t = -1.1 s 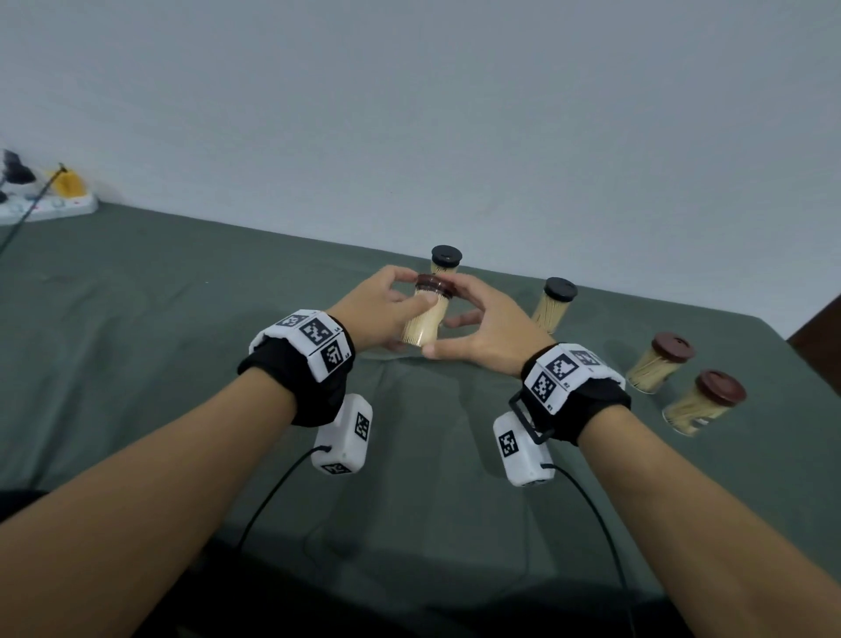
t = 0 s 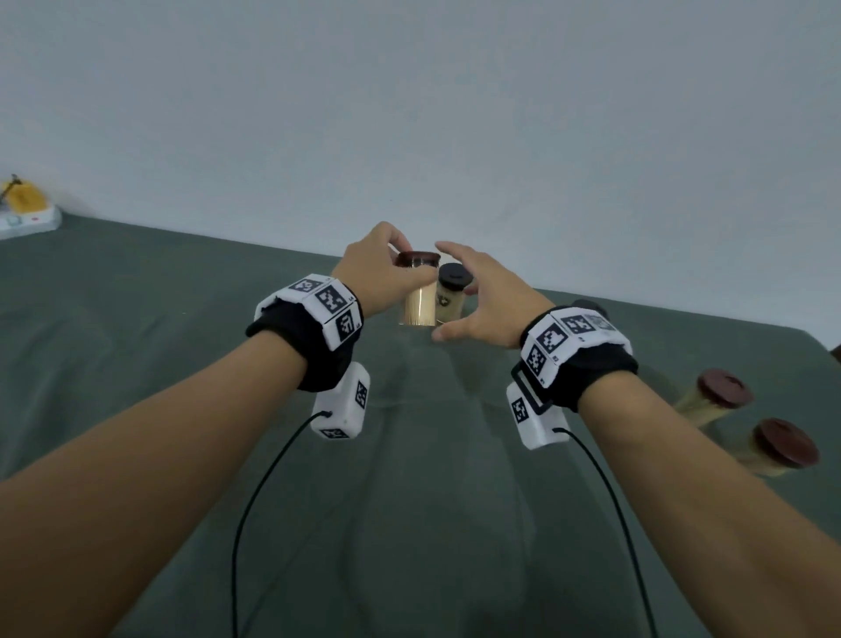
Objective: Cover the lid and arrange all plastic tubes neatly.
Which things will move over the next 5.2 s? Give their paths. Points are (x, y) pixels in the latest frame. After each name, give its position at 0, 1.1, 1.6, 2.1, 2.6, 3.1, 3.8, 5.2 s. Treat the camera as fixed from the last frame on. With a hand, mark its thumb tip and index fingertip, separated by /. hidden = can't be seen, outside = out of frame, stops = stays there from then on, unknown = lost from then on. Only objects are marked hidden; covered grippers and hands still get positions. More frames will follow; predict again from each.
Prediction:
brown-lidded toothpick tube: (419, 288) (277, 308) (269, 306) stops
black-lidded toothpick tube: (451, 292) (350, 325) (350, 321) stops
black-lidded toothpick tube: (577, 333) (577, 333) (582, 332) (587, 332) (581, 338) (454, 325) (440, 328) (440, 328)
brown-lidded toothpick tube: (711, 399) (711, 399) (711, 399) (711, 399) (699, 397) (533, 347) stops
brown-lidded toothpick tube: (774, 450) (774, 450) (774, 450) (774, 450) (774, 450) (774, 450) (774, 450) (598, 391)
left hand: (434, 269)/(411, 254) (279, 309)/(259, 286) (459, 266)/(446, 271) (607, 342)/(591, 306) (595, 331)/(587, 306) (466, 319)/(458, 295) (439, 358)/(431, 356) (438, 401)/(423, 364)
right hand: (434, 333)/(439, 247) (337, 330)/(342, 300) (531, 303)/(527, 301) (701, 398)/(710, 374) (694, 389)/(694, 364) (529, 344)/(530, 319) (608, 368)/(609, 340) (586, 368)/(587, 330)

